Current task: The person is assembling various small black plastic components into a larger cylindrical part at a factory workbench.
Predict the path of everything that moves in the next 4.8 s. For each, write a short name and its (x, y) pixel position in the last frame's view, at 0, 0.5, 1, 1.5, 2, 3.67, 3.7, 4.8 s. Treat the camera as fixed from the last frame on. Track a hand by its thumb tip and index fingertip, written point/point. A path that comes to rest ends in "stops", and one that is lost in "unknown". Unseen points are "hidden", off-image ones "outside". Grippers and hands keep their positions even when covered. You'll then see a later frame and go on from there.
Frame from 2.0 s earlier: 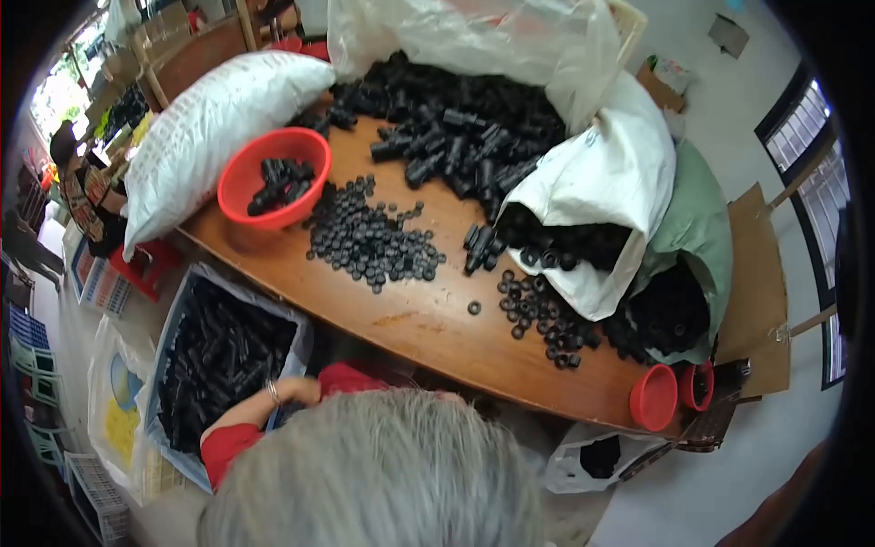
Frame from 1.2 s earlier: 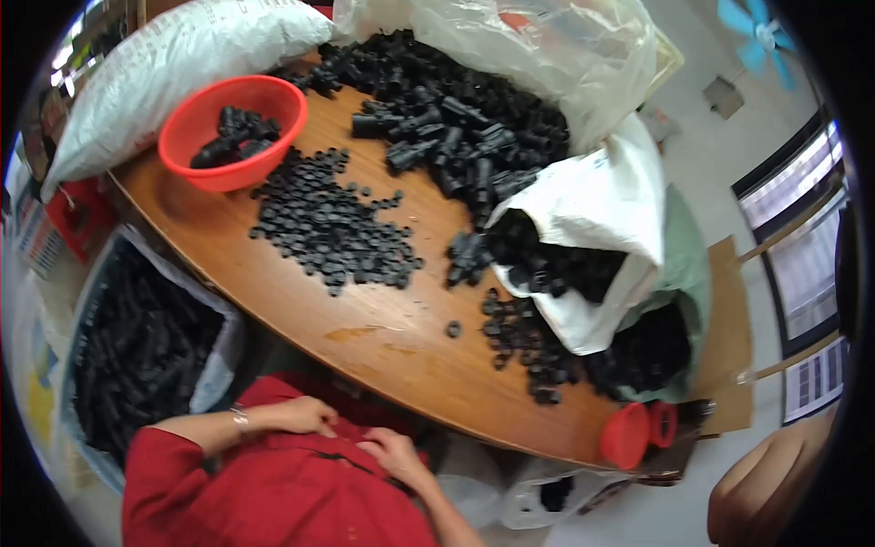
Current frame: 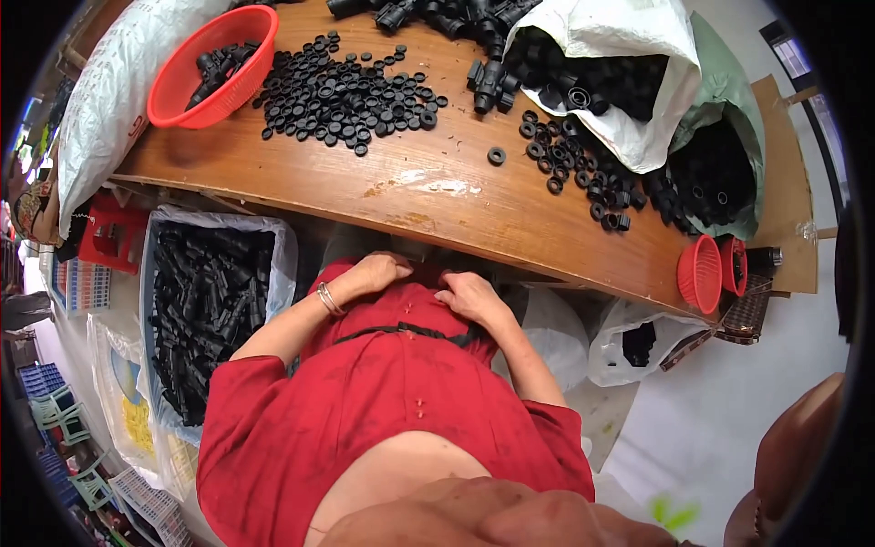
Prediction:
black plastic scope body: (492, 85) (492, 85) (492, 85) (488, 105) (422, 257) (423, 253) (422, 253) (436, 268)
left hand: (413, 278)/(409, 274) (412, 275)/(408, 269) (414, 274)/(408, 268) (413, 284)/(409, 271) (424, 238)/(465, 239) (434, 273)/(443, 222) (434, 273)/(443, 221) (452, 281)/(458, 251)
right hand: (441, 297)/(448, 285) (426, 300)/(432, 300) (476, 112)/(507, 116) (517, 124)/(526, 124) (463, 229)/(446, 208) (488, 181)/(484, 173) (484, 187)/(479, 179) (604, 164)/(605, 156)

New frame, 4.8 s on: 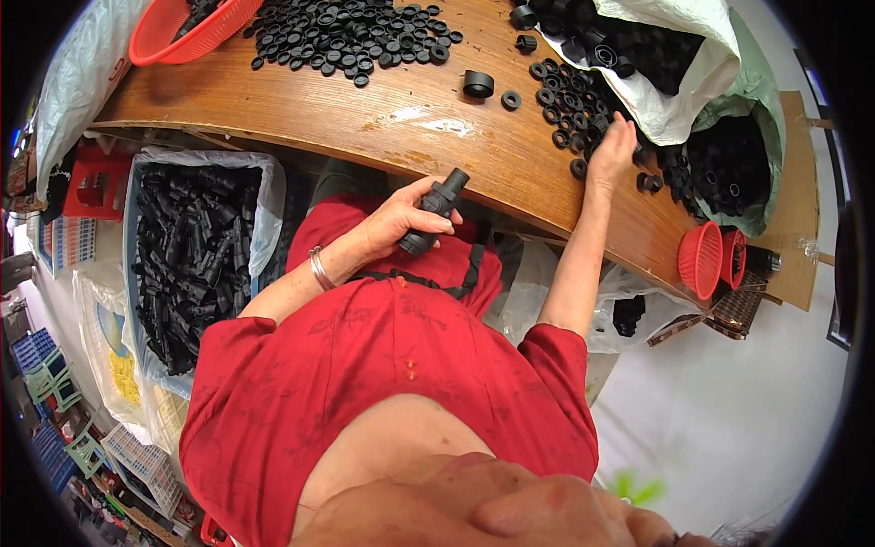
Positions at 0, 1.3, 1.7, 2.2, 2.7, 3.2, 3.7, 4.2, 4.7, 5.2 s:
black plastic scope body: (435, 211) (451, 189) (466, 179) (470, 174) (437, 165) (436, 172) (435, 179) (444, 181) (441, 186) (446, 195)
ribbed black plastic sleeve: hidden (598, 135) (498, 163) (498, 153) (452, 144) (454, 152) (457, 160) (459, 159) (459, 164) (467, 187)
small black plastic ring: hidden hidden (580, 169) (580, 169) (580, 169) (580, 169) (580, 169) (580, 169) (546, 168) (485, 183)
left hand: (450, 226)/(458, 194) (467, 217)/(480, 164) (470, 219)/(490, 142) (477, 204)/(509, 127) (446, 203)/(453, 134) (413, 190)/(439, 131) (431, 222)/(461, 144) (449, 217)/(459, 149) (447, 221)/(457, 151) (427, 241)/(472, 153)
right hand: (619, 125)/(621, 116) (612, 140)/(605, 132) (511, 149)/(488, 154) (500, 152)/(488, 136) (472, 156)/(467, 143) (479, 170)/(476, 162) (463, 178)/(460, 160) (550, 167)/(549, 165) (545, 179)/(550, 171) (488, 198)/(481, 172)

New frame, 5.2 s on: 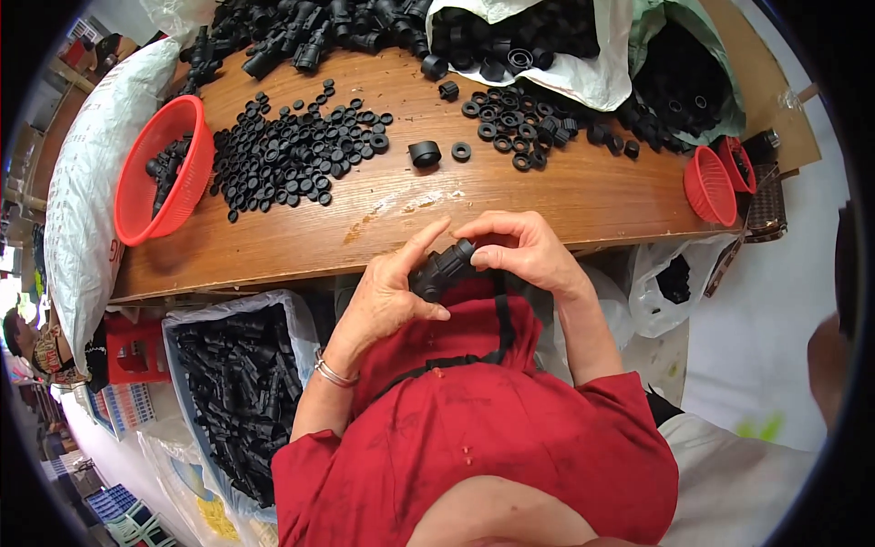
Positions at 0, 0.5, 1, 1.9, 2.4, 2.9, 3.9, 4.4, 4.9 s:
black plastic scope body: (439, 273) (443, 284) (446, 282) (458, 295) (454, 309) (465, 302) (496, 270) (481, 186) (470, 186)
ribbed black plastic sleeve: (457, 256) (462, 271) (467, 273) (459, 278) (455, 280) (462, 271) hidden hidden hidden
small black plastic ring: (466, 248) (473, 262) (480, 273) (463, 270) (456, 269) (464, 263) hidden hidden hidden
left hand: (444, 320)/(447, 222) (444, 334)/(458, 232) (445, 329)/(459, 227) (447, 308)/(482, 256) (479, 326)/(461, 296) (480, 317)/(472, 287) (476, 265)/(490, 256) (456, 176)/(445, 152) (521, 209)/(510, 160)
right hand: (478, 258)/(462, 236) (478, 274)/(462, 256) (489, 271)/(481, 259) (484, 265)/(466, 272) (485, 287)/(483, 267) (448, 347)/(464, 296) (546, 287)/(494, 238) (473, 201)/(474, 189) (468, 207)/(466, 191)

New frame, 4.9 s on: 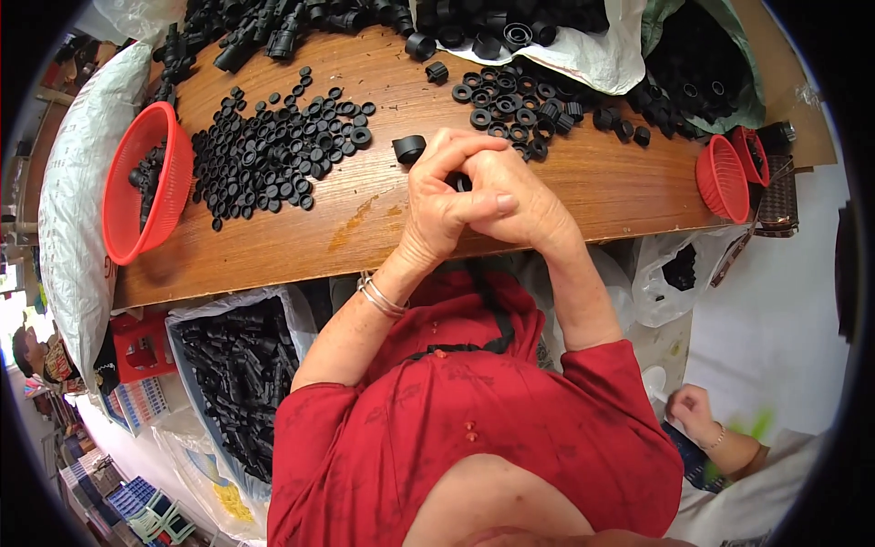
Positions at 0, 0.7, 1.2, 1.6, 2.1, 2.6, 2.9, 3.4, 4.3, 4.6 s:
black plastic scope body: (461, 182) (473, 199) (432, 219) (407, 250) (398, 235) (393, 247) (397, 246) (403, 247) (383, 253) (351, 277)
ribbed black plastic sleeve: hidden hidden (380, 210) (381, 208) (366, 205) (370, 213) (378, 212) (387, 211) (358, 216) (327, 242)
left hand: (515, 213)/(503, 155) (426, 177)/(431, 145) (387, 211)/(390, 179) (386, 225)/(406, 194) (408, 235)/(383, 187) (400, 250)/(394, 205) (406, 251)/(400, 203) (413, 249)/(403, 194) (389, 249)/(380, 207) (315, 260)/(354, 235)
right hand: (458, 205)/(457, 185) (465, 187)/(465, 180) (450, 240)/(451, 198) (400, 313)/(406, 271) (411, 282)/(419, 241) (434, 251)/(428, 247) (438, 248)/(434, 245) (423, 268)/(423, 233) (442, 232)/(437, 224) (362, 212)/(359, 205)

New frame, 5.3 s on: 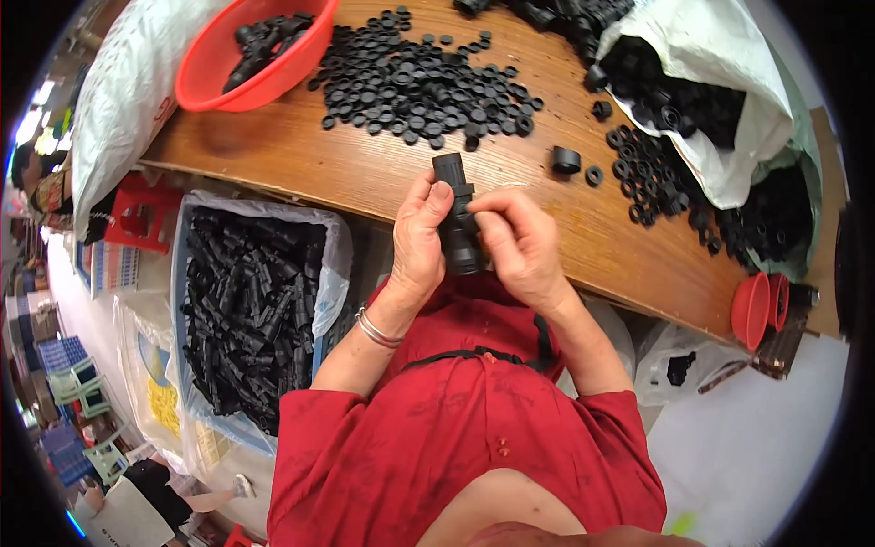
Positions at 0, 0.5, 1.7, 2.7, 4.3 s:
black plastic scope body: (458, 216) (495, 222) (539, 291) (501, 214) (491, 310)
wide black plastic end cap: (565, 160) (565, 160) (565, 160) (571, 155) (529, 279)
ribbed black plastic sleeve: (448, 171) (493, 184) hidden hidden hidden
small round black cap: (469, 215) (510, 234) hidden hidden hidden
left hand: (441, 180)/(455, 172) (534, 251)/(498, 182) (541, 341)/(564, 301) (521, 249)/(522, 209) (504, 285)/(510, 285)
right hand: (488, 216)/(479, 209) (523, 232)/(524, 225) (557, 234)/(558, 216) (567, 168)/(575, 155) (508, 295)/(482, 307)

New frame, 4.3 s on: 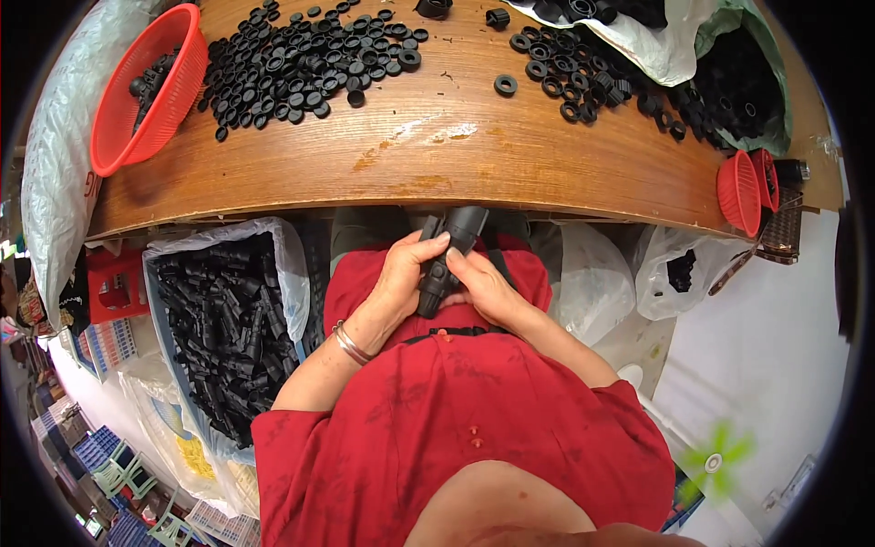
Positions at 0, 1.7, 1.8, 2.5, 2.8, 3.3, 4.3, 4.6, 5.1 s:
black plastic scope body: hidden outside outside outside outside (441, 95) (431, 242) (472, 155) (471, 209)
left hand: (446, 237)/(456, 235) (228, 372)/(226, 374) (209, 375)/(209, 380) outside outside (448, 133)/(451, 82) (466, 242)/(469, 206) (409, 140)/(427, 117) (496, 244)/(503, 192)
right hand: (456, 246)/(436, 267) (471, 231)/(456, 227) (468, 227)/(454, 223) (482, 193)/(469, 197) (473, 199)/(464, 207) (515, 133)/(513, 82) (464, 212)/(450, 174) (516, 151)/(532, 120) (509, 177)/(502, 151)

